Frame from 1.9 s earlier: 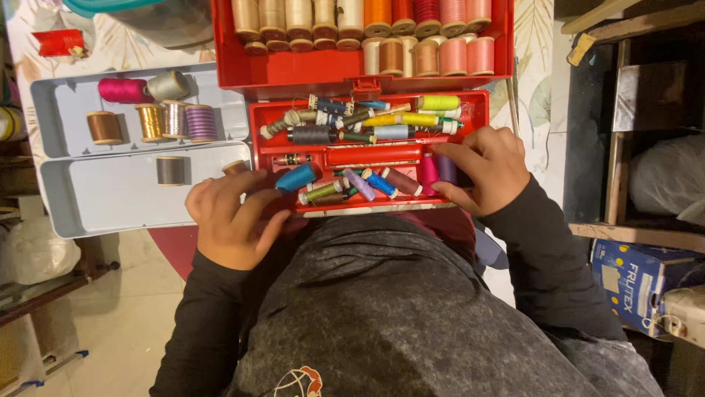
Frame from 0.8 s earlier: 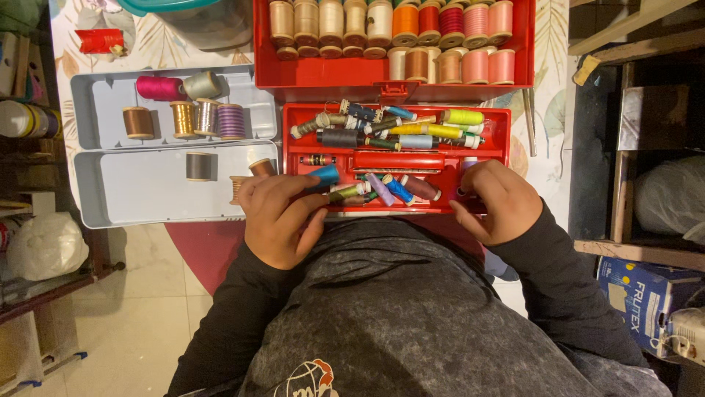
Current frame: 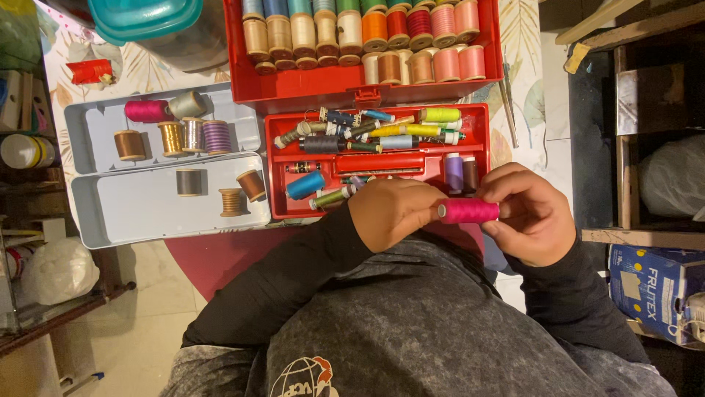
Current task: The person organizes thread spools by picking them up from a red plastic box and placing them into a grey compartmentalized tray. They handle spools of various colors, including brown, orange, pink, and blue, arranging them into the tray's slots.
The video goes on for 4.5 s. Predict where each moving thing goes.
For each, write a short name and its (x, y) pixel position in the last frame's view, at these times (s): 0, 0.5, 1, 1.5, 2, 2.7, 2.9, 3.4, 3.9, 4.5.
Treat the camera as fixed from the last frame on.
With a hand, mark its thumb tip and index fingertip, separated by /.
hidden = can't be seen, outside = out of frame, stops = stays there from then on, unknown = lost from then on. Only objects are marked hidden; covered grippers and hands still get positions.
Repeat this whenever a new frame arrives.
slim magenta thread spool: (468, 211) (507, 155) (487, 180) (440, 189) (411, 234) (353, 227) (340, 197) (328, 188) (312, 145) (269, 91)
thick magenta thread spool: (148, 110) (148, 110) (148, 110) (148, 110) (148, 110) (148, 110) (148, 110) (148, 110) (131, 115) (135, 114)
left hand: (436, 214)/(448, 207) (396, 200)/(413, 192) (391, 215)/(397, 164) (430, 209)/(421, 203) (397, 210)/(398, 224) (342, 202)/(345, 211) (323, 194)/(319, 222) (157, 137)/(159, 126) (146, 131)/(122, 109) (150, 131)/(129, 108)
right hand: (483, 223)/(489, 199) (515, 176)/(522, 151) (502, 193)/(511, 173) (442, 212)/(467, 194) (429, 245)/(428, 218) (372, 227)/(366, 207) (357, 210)/(360, 191) (344, 201)/(328, 175) (336, 151)/(314, 132) (285, 92)/(279, 76)

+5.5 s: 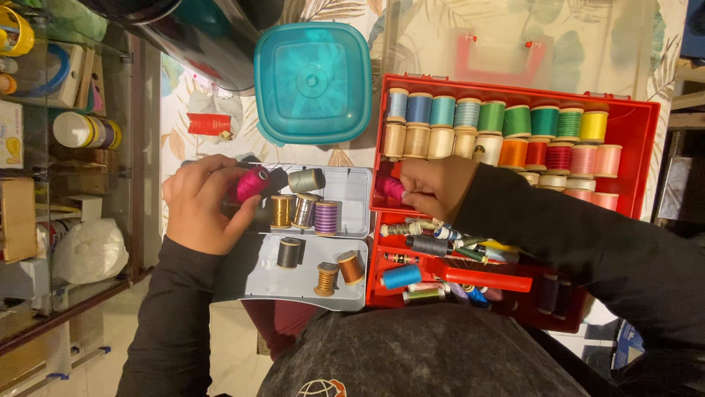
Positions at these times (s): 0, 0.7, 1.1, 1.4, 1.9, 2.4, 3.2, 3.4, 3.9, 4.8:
thick magenta thread spool: (250, 184) (250, 185) (254, 196) (269, 239) (323, 206) (390, 195) (421, 237) (424, 279) (422, 262) (392, 181)
left hand: (261, 197)/(244, 175) (260, 197)/(242, 175) (260, 210)/(244, 188) (280, 245)/(263, 225) (264, 263)/(286, 268) outside (396, 274)/(416, 287) (406, 284)/(416, 302) (412, 293)/(424, 296) (377, 213)/(381, 188)
right hand: (407, 202)/(407, 190) (406, 199)/(400, 205) (383, 211)/(378, 195) (280, 264)/(256, 225) (335, 240)/(329, 202) (399, 223)/(402, 187) (434, 255)/(443, 251) (438, 309)/(435, 271) (436, 296)/(453, 264) (414, 182)/(427, 184)

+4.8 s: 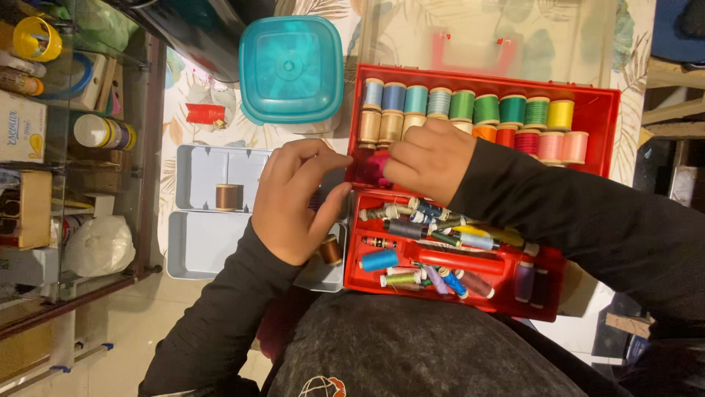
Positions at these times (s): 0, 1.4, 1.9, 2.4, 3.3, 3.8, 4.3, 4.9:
purple thread spool: (523, 282) (523, 282) (520, 275) (562, 284) (414, 165) (407, 160) (415, 158) (415, 158)
dark brown thread spool: (540, 288) (540, 288) (540, 288) (540, 288) (540, 288) (540, 288) (540, 288) (519, 278)
left hand: (345, 181)/(348, 158) (377, 253)/(381, 246) (424, 290)/(430, 281) (387, 293)/(386, 278) (279, 225)/(281, 214) (322, 244)/(322, 238) (449, 273)/(435, 280) (526, 301)/(522, 291)
right hand: (390, 163)/(402, 165) (527, 255)/(526, 241) (510, 285)/(538, 280) (563, 291)/(574, 276) (420, 171)/(440, 175) (413, 168)/(436, 167) (568, 234)/(573, 227) (519, 289)/(540, 282)

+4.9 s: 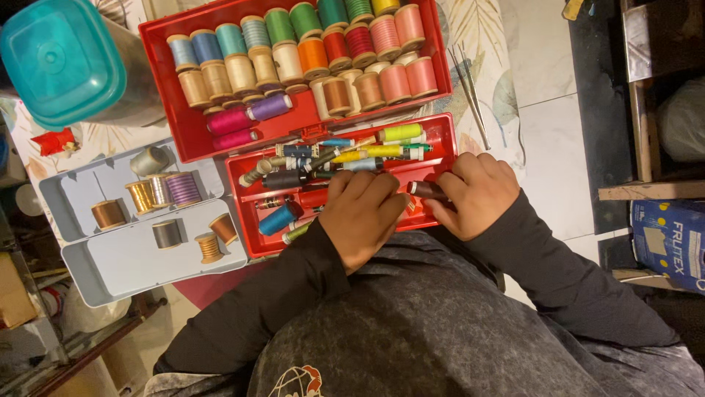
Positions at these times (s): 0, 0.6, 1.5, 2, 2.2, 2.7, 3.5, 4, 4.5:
dark brown thread spool: (427, 190) (364, 224) (270, 125) stops
turquoise thread spool: (278, 219) (278, 219) (278, 219) (279, 220) (277, 220) (291, 220) (309, 209) (358, 120) (344, 138)
left hand: (405, 211)/(402, 202) (344, 240)/(353, 217) (202, 207)/(219, 190) (207, 207)/(228, 193) (214, 218)/(230, 204) (269, 231)/(248, 221) (271, 239)/(252, 199) (210, 218)/(230, 194) (265, 171)/(296, 177)
right hand: (430, 200)/(446, 186) (372, 229)/(365, 211) (281, 112)/(285, 115) (268, 105)/(289, 112) (278, 94)/(277, 108) (376, 217)/(366, 202) (294, 230)/(279, 213) (328, 143)/(327, 98) (315, 159)/(314, 117)

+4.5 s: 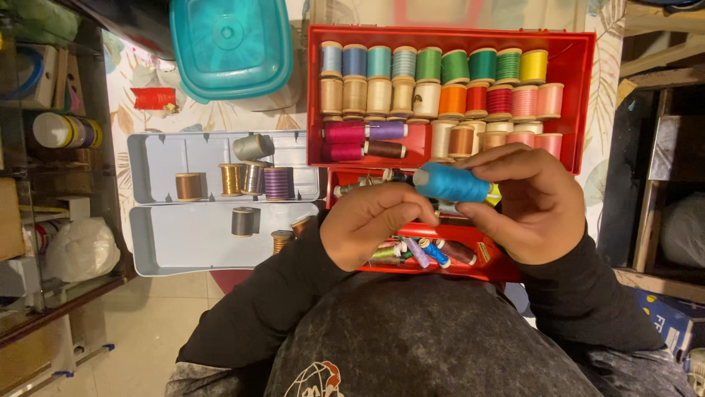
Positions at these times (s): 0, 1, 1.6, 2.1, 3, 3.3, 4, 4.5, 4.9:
turquoise thread spool: (453, 182) (457, 177) (470, 133) (426, 136) (413, 139) (417, 145) (346, 142) (331, 140) hidden
left hand: (416, 208)/(435, 219) (446, 193)/(432, 193) (452, 140)/(444, 151) (388, 145)/(395, 132) (399, 141)/(395, 131) (408, 138)/(404, 133) (338, 135)/(343, 125) (314, 127)/(327, 118) (335, 179)/(370, 151)
right hand: (464, 210)/(486, 176) (460, 204)/(479, 187) (484, 167)/(493, 151) (438, 162)/(437, 141) (430, 156)/(440, 154) (442, 150)/(442, 140) (442, 140)/(446, 138) (442, 148)/(432, 136) (446, 148)/(438, 137)

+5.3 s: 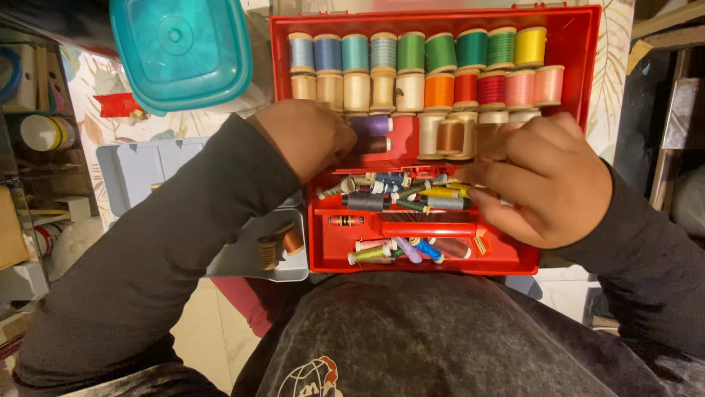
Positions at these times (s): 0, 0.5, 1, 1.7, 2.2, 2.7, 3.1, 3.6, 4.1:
mauve-brown thread spool: (452, 247) (446, 244) (461, 249) (310, 130) (314, 124) stops
left hand: (324, 150)/(327, 156) (341, 176)/(356, 170) (355, 241)/(372, 230) (306, 177)/(292, 147) (323, 177)/(294, 162) (323, 188)/(301, 169) (338, 233)/(328, 237) (363, 255)/(351, 243) (343, 243)/(337, 240)
right hand: (476, 188)/(463, 177) (447, 257)/(455, 251) (470, 261)/(475, 242) (322, 130)/(312, 128) (327, 118)/(318, 118) (325, 127)/(333, 123) (444, 268)/(438, 251) (434, 287)/(426, 262) (428, 261)/(417, 251)

